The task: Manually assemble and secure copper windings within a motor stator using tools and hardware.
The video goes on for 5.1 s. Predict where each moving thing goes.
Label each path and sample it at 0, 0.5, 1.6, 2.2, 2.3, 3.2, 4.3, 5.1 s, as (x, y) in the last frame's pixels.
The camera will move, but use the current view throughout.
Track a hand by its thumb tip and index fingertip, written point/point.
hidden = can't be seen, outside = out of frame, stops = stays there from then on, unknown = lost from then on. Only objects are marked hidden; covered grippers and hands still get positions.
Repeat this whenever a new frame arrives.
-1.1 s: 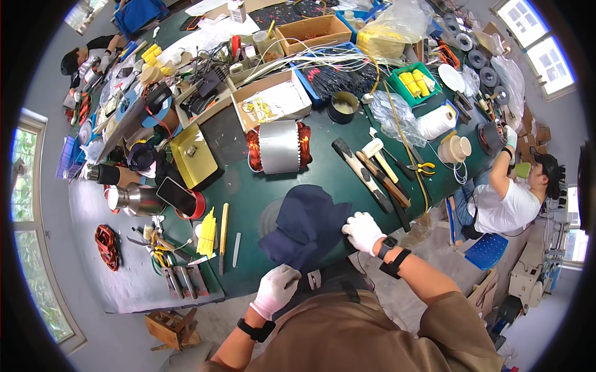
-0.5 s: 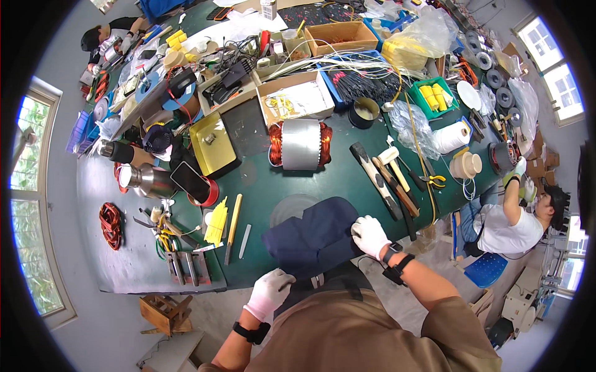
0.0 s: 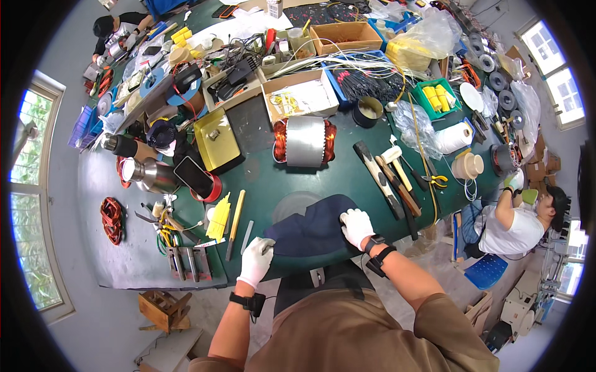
navy blue cloth: (309, 230) (309, 235) (303, 207) (309, 229) (310, 226) (309, 215) (304, 219) (308, 225)
left hand: (270, 249)/(272, 245) (278, 264)/(281, 261) (238, 244)/(241, 238) (262, 269)/(265, 268) (262, 253)/(265, 251) (268, 195)/(268, 193) (273, 240)/(266, 234) (277, 238)/(268, 226)
right hand: (343, 227)/(343, 219) (345, 224)/(345, 219) (375, 222)/(378, 219) (360, 255)/(361, 253) (360, 242)/(363, 241) (354, 199)/(356, 193) (316, 227)/(318, 216) (272, 209)/(269, 210)

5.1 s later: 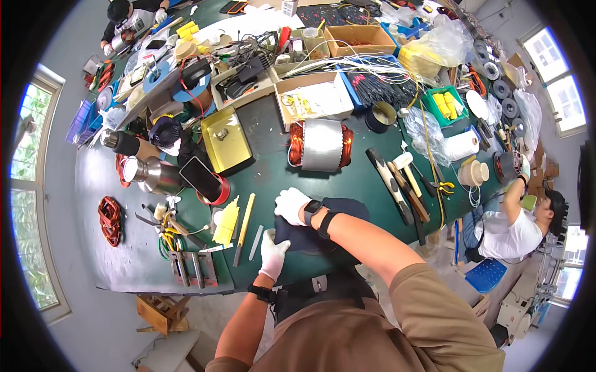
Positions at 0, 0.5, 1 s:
navy blue cloth: (319, 230) (310, 216) (313, 226)
left hand: (286, 243)/(277, 230) (280, 221)/(277, 202) (305, 277)/(314, 266)
right hand: (282, 214)/(279, 214) (323, 202)/(312, 189) (337, 267)/(334, 262)

